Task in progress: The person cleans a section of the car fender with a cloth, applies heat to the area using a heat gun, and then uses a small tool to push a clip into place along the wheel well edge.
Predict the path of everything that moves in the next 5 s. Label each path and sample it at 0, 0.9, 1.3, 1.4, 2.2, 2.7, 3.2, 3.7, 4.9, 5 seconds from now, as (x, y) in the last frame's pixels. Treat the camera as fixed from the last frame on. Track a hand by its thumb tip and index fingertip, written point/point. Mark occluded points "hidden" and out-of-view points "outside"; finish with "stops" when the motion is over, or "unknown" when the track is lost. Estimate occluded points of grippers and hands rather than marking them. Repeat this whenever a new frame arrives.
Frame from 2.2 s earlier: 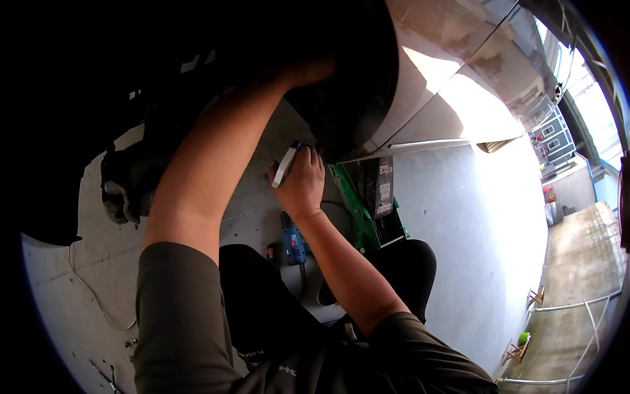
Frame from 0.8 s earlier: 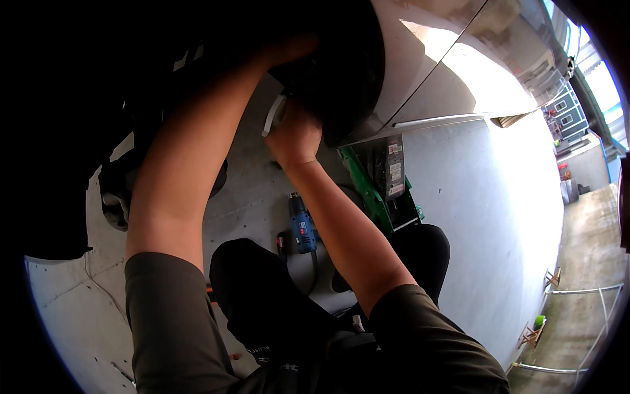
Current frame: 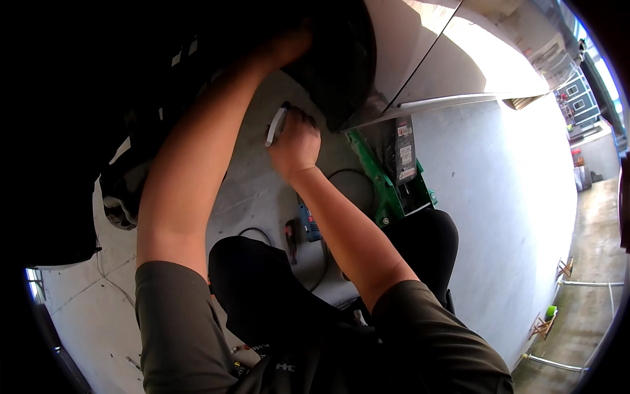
white spray bottle with blue nozzle: (278, 128) (288, 131) (299, 135) (254, 133) (276, 122) (283, 130) (296, 135) (285, 122) (329, 181) (327, 182)
left hand: (292, 36)/(296, 25) (309, 42)/(314, 29) (312, 59)/(320, 44) (292, 57)/(298, 44) (312, 35)/(321, 35) (318, 39)/(325, 37) (311, 44)/(317, 38) (309, 29)/(325, 32) (353, 43)/(334, 18) (345, 54)/(334, 25)
right hand: (274, 130)/(287, 115) (283, 134)/(296, 117) (289, 136)/(306, 124) (272, 133)/(287, 117) (282, 126)/(292, 111) (284, 139)/(291, 122) (286, 133)/(301, 123) (281, 119)/(299, 106) (321, 133)/(333, 107) (319, 137)/(330, 110)

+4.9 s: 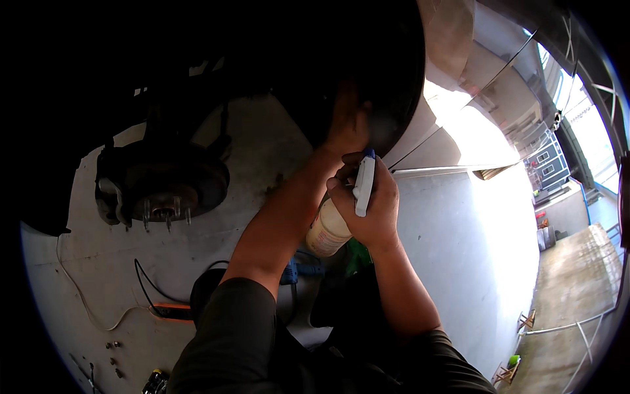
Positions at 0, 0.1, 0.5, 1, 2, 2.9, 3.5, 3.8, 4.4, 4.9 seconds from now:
white spray bottle with blue nozzle: (332, 225) (329, 225) (330, 225) (318, 225) (310, 224) (316, 219) (320, 221) (322, 223) (322, 164) (306, 163)
left hand: (363, 109)/(352, 82) (355, 117)/(350, 88) (345, 124)/(338, 104) (332, 178)/(334, 164) (322, 126)/(330, 120) (335, 125)/(340, 115) (339, 115)/(346, 107) (338, 118)/(346, 110) (323, 104)/(334, 99) (340, 67)/(366, 71)
right hand: (333, 183)/(346, 162) (330, 185)/(343, 164) (328, 189)/(341, 169) (311, 190)/(325, 179) (303, 182)/(321, 173) (314, 181)/(332, 170) (318, 184)/(333, 169) (320, 185)/(335, 171) (311, 159)/(328, 147) (299, 166)/(318, 150)

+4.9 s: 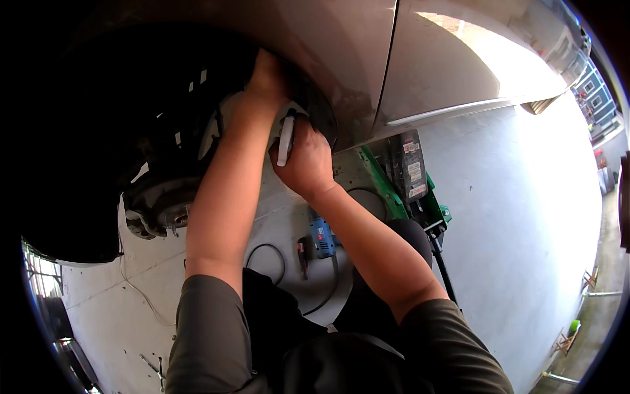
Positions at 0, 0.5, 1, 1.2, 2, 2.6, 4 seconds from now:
white spray bottle with blue nozzle: (285, 142) (274, 131) (271, 139) (275, 144) (286, 149) hidden (307, 188)
left hand: (271, 40)/(303, 29) (274, 23)/(296, 17) (297, 20)/(310, 17) (304, 46)/(317, 44) (291, 45)/(316, 46) (300, 53)/(327, 54) (308, 61)/(325, 77)
right hand: (279, 147)/(294, 125) (267, 136)/(284, 110) (278, 143)/(283, 123) (280, 152)/(287, 131) (286, 158)/(295, 137) (287, 151)/(300, 132) (282, 157)/(300, 140)

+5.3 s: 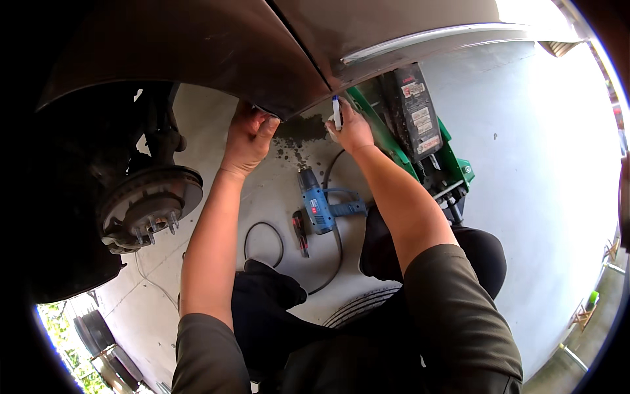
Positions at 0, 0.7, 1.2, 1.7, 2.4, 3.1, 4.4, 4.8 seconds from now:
white spray bottle with blue nozzle: (337, 118) (329, 135) stops
blue corded heat gun: (316, 205) (316, 205) (310, 205) (215, 224) (154, 219) (158, 217) (186, 214) (172, 213)
left hand: (282, 121)/(269, 95) (278, 117)/(274, 110) (263, 200)/(262, 193) (240, 279)/(249, 279) (187, 260)/(188, 250) (186, 258)/(184, 244) (206, 253)/(201, 241) (201, 251)/(195, 239)
right hand: (327, 124)/(342, 99) (350, 177)/(355, 163) (340, 207)/(344, 205) (269, 243)/(278, 243) (238, 273)/(242, 252) (273, 233)/(286, 215) (302, 228)/(313, 216) (299, 230)/(311, 217)

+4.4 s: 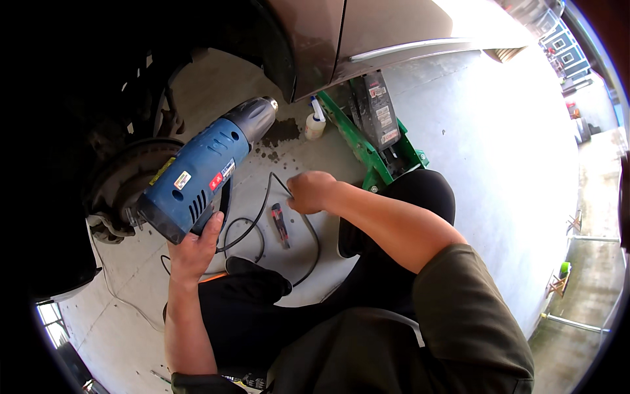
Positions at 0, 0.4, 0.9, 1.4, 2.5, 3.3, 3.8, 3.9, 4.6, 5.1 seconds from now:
blue corded heat gun: (202, 172) (186, 172) (179, 172) (187, 174) (178, 170) stops
left hand: (214, 216)/(209, 207) (209, 215)/(202, 205) (196, 216)/(187, 199) (200, 220)/(193, 203) (195, 213)/(183, 198) stops
right hand: (293, 202)/(299, 194) (289, 206)/(297, 196) (288, 211)/(291, 200) (287, 208)/(290, 199) (288, 207)/(290, 201) (287, 208)/(291, 201) (287, 122)/(310, 134) (286, 107)/(309, 126) (290, 91)/(303, 116) (290, 96)/(302, 117)

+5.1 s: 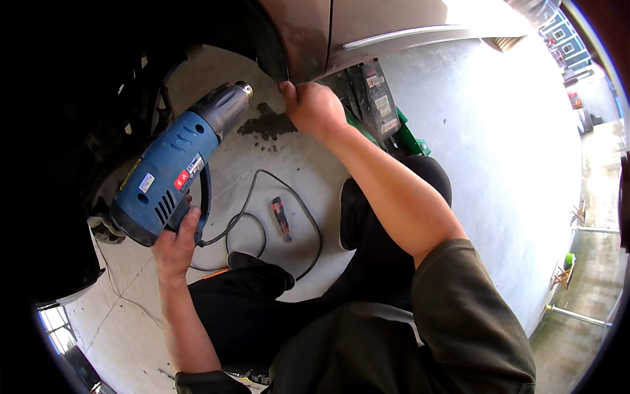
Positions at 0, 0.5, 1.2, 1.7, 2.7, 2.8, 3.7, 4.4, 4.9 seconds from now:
blue corded heat gun: (174, 168) (169, 170) (174, 207) (170, 193) (162, 184) (163, 184) (159, 180) (187, 180) (201, 174)
red and black utility knife: (281, 218) (281, 218) (282, 207) (281, 220) (304, 106) (304, 107) (307, 104) (302, 103) (306, 125)
left hand: (192, 209)/(182, 195) (188, 210)/(178, 196) (184, 239)/(176, 232) (178, 233)/(165, 218) (175, 222)/(169, 218) (175, 222)/(169, 218) (179, 225)/(169, 205) (205, 219)/(203, 215) (218, 216)/(213, 209)
right hand: (284, 88)/(297, 109) (315, 203)/(318, 203) (283, 228)/(280, 221) (296, 224)/(301, 223) (298, 133)/(314, 119) (298, 132)/(314, 119) (299, 126)/(319, 118) (299, 126)/(318, 113) (306, 147)/(316, 127)

